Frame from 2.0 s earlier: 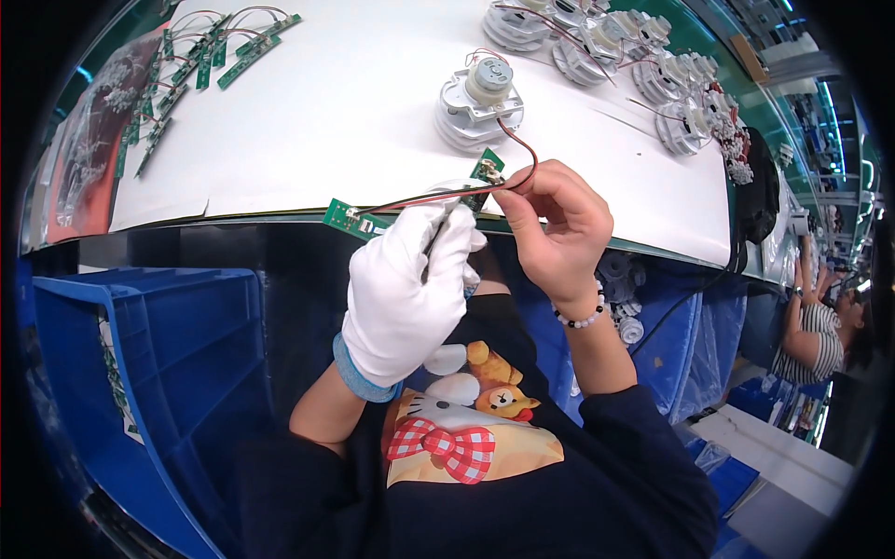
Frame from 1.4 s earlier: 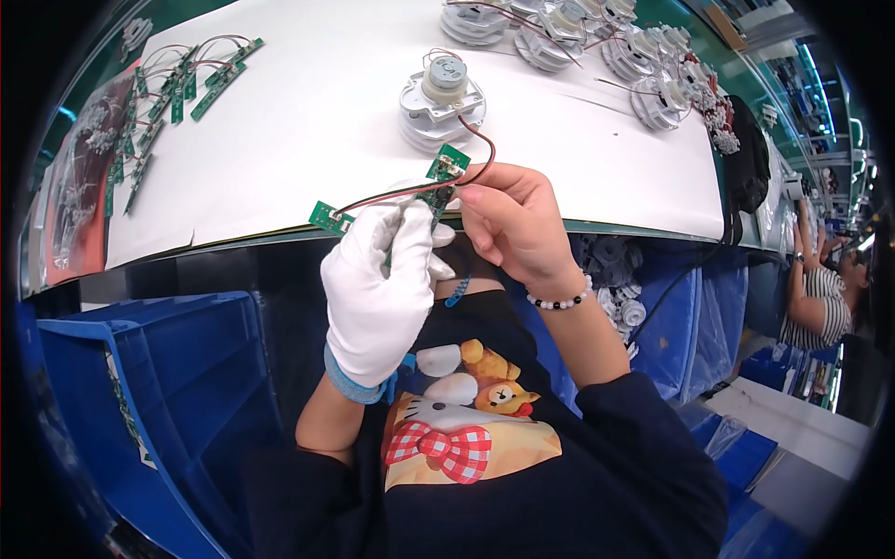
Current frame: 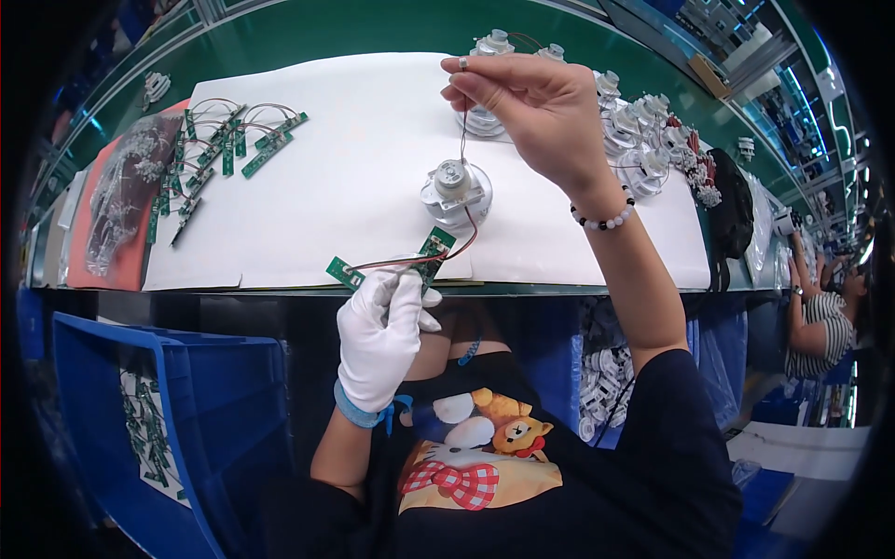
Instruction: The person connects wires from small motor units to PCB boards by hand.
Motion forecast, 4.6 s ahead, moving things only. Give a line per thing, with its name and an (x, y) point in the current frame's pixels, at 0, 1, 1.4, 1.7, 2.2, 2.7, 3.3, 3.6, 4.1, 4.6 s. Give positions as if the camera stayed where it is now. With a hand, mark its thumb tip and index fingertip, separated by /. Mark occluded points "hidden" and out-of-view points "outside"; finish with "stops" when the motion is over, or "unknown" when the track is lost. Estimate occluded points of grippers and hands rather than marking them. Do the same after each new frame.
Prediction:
white motor unit: (456, 193) (456, 193) (456, 193) (456, 193) (456, 193) (479, 178) outside (321, 20) (283, 13) (283, 13)
wired pair of green circuit boards: (429, 259) (425, 222) (428, 225) (432, 225) (428, 234) (338, 182) (428, 10) (376, 37) (354, 4) (354, 4)
white motor unit: (643, 173) (643, 173) (643, 173) (643, 173) (643, 173) (643, 173) (643, 173) (643, 173) (643, 173) (624, 179)
left hand: (415, 280)/(422, 283) (411, 250)/(415, 249) (421, 257)/(419, 248) (422, 263)/(420, 250) (418, 263)/(416, 253) (468, 204)/(442, 135) outside (301, 13)/(296, 26) outside (429, 72)/(414, 41)
right hand: (459, 84)/(448, 72) (451, 206)/(456, 204) (447, 208)/(453, 204) (449, 210)/(460, 198) (446, 220)/(441, 204) (512, 154)/(509, 162) (486, 204)/(494, 211) (480, 210)/(492, 218) (609, 170)/(610, 161) (609, 189)/(629, 172)

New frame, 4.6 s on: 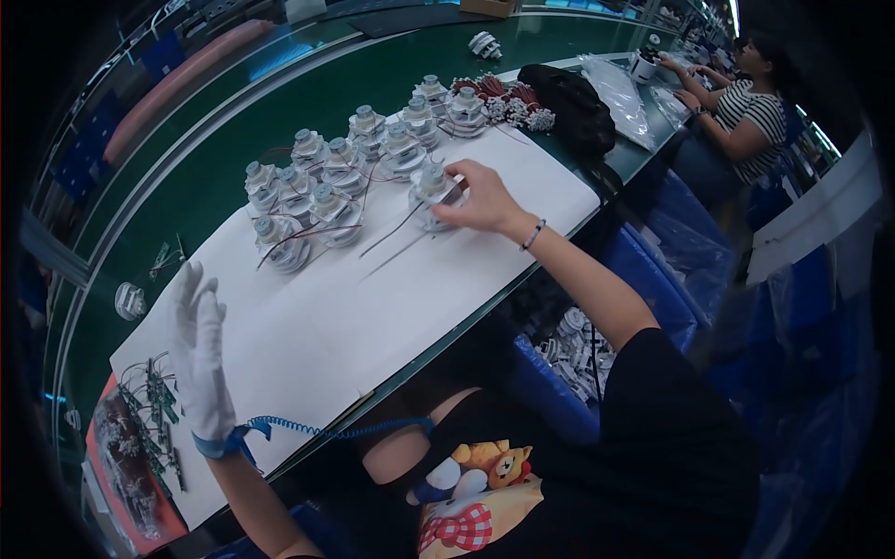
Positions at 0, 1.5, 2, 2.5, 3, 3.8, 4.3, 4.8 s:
white motor unit: (436, 193) (357, 325) stops
wired pair of green circuit boards: hidden hidden hidden hidden hidden (185, 397) (214, 396) (218, 413)
loose red and black wire: hidden (483, 87) (452, 133) (450, 132) (444, 130) (461, 200) stops
left hand: (201, 302)/(185, 270) (307, 422)/(266, 394) (290, 430)/(250, 411) (285, 444)/(245, 424) (289, 449)/(249, 431) (192, 398)/(181, 396) (225, 393)/(227, 394) (226, 418)/(232, 410)
right hand: (432, 212)/(443, 177) (474, 98)/(491, 90) (459, 150)/(457, 147) (461, 146)/(461, 144) (456, 142)/(458, 137) (448, 280)/(432, 258) (453, 294)/(455, 290) (477, 343)/(478, 343)

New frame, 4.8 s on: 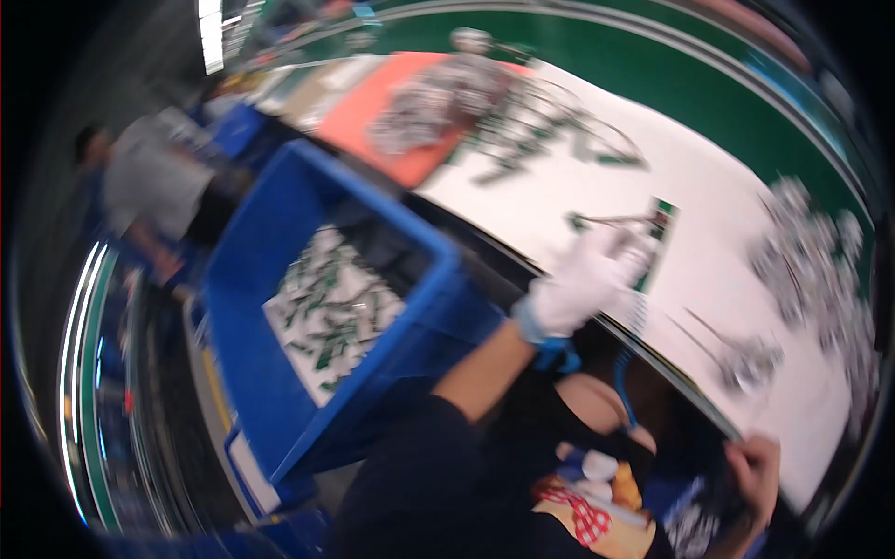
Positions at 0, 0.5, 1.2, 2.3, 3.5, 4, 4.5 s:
wired pair of green circuit boards: (653, 240) (683, 387) (696, 398) (705, 401) (688, 353) (677, 351) (684, 361)
left hand: (641, 246)/(638, 246) (675, 388)/(669, 385) (675, 408)/(671, 402) (680, 422)/(684, 414) (661, 360)/(660, 359) (656, 350)/(655, 347) (662, 362)/(663, 354)
right hand: (729, 452)/(729, 452) (712, 403)/(712, 394) (716, 409)/(720, 403) (717, 403)/(723, 402) (675, 348)/(678, 333) (698, 375)/(698, 369) (688, 384)/(686, 378)

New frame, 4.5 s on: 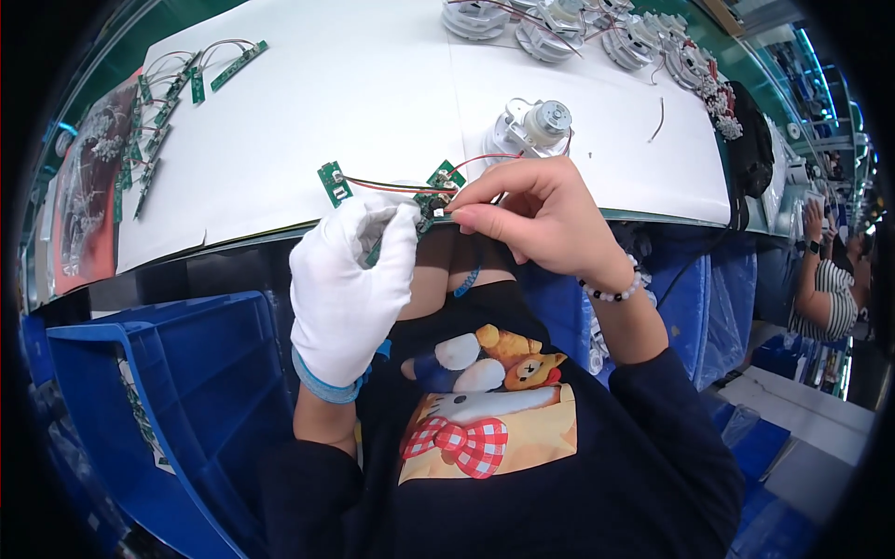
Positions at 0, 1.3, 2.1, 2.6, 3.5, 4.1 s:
white motor unit: (531, 136) (531, 136) (531, 136) (531, 136) hidden outside
wired pair of green circuit boards: (435, 196) (462, 192) (474, 195) (468, 186) outside outside
left hand: (406, 218)/(403, 207) (435, 225)/(434, 212) (445, 224)/(440, 207) (437, 201)/(433, 185) unknown
right hand: (462, 217)/(454, 212) (498, 204)/(504, 193) (496, 203)/(478, 190) (486, 219)/(468, 197) (587, 169)/(588, 163) (578, 186)/(580, 179)

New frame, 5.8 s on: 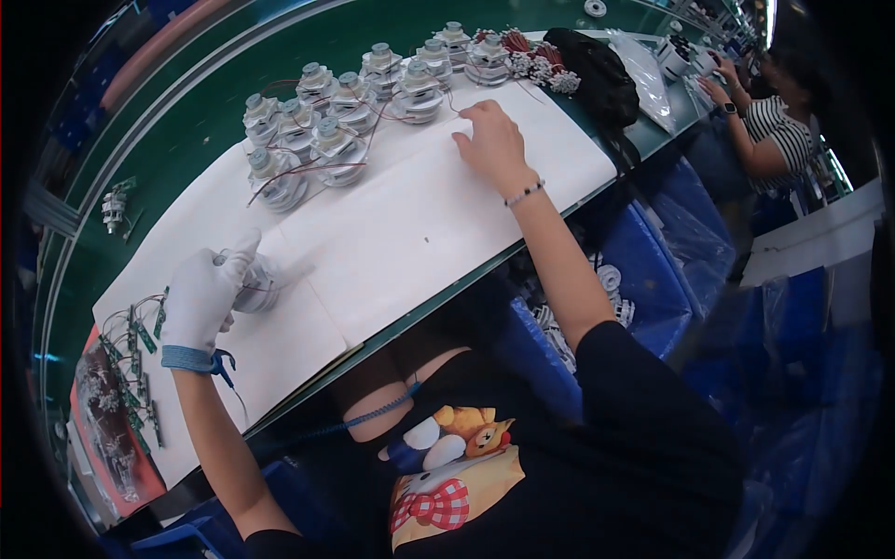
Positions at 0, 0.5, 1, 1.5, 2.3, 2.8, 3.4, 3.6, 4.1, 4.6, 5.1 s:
loose red and black wire: (452, 103) (488, 131) (384, 303) (368, 329) (357, 339) (392, 310) (375, 316) (388, 310) (340, 316) (333, 323) (333, 306)
white motor unit: (249, 282) (246, 275) (246, 275) (293, 270) (293, 272) (299, 272) (299, 271) (306, 273) (311, 287) stops
wired pair of green circuit boards: (164, 308) (164, 308) (164, 308) (164, 308) (164, 308) (164, 308) (164, 308) (164, 308) (173, 295) (300, 335) (316, 351)
left hand: (256, 237)/(232, 278) (192, 296)/(181, 246) (285, 318)/(237, 282) (306, 301)/(266, 257) (320, 288)/(286, 250) (326, 286)/(291, 251) (323, 283)/(294, 251) (312, 294)/(268, 242) (180, 305)/(172, 305) (299, 351)/(308, 347) (321, 374)/(324, 364)
right hand: (463, 141)/(469, 124) (501, 129)/(496, 128) (363, 285)/(353, 282) (316, 289)/(319, 295) (327, 299)/(332, 291) (327, 278)/(332, 279) (325, 281)/(327, 287) (344, 285)/(344, 285) (364, 342)/(360, 354) (335, 372)/(340, 368) (325, 342)/(332, 337)

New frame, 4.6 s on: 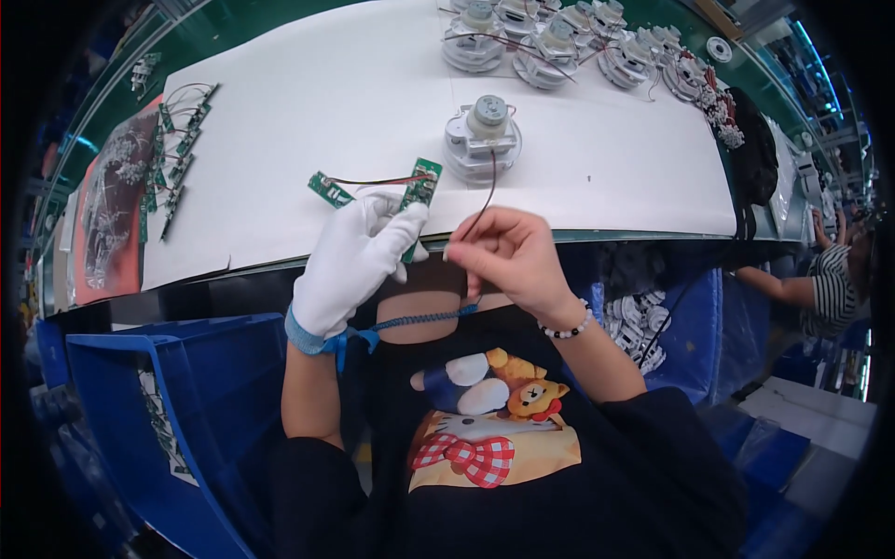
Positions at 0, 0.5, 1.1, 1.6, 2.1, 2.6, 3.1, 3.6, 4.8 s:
loose red and black wire: (488, 196) (500, 179) (506, 186) (507, 202) (517, 195) (502, 192) (504, 197) (494, 198) (471, 200)
wired pair of green circuit boards: (418, 194) (432, 218) (448, 214) (464, 217) (465, 215) (458, 207) (460, 210) (452, 209) (429, 204)
left hand: (418, 206)/(417, 212) (431, 243)/(428, 237) (442, 244)/(438, 252) (449, 261)/(443, 265) (452, 263)/(451, 263) (444, 240)/(450, 256) (447, 253)/(447, 272) (428, 244)/(431, 255) (404, 230)/(411, 241)
right hand: (448, 249)/(451, 249) (456, 212)/(467, 212) (470, 212)/(480, 210) (480, 227)/(488, 217) (488, 222)/(490, 213) (482, 223)/(472, 216) (477, 220)/(467, 231) (503, 210)/(490, 218) (523, 99)/(511, 88)

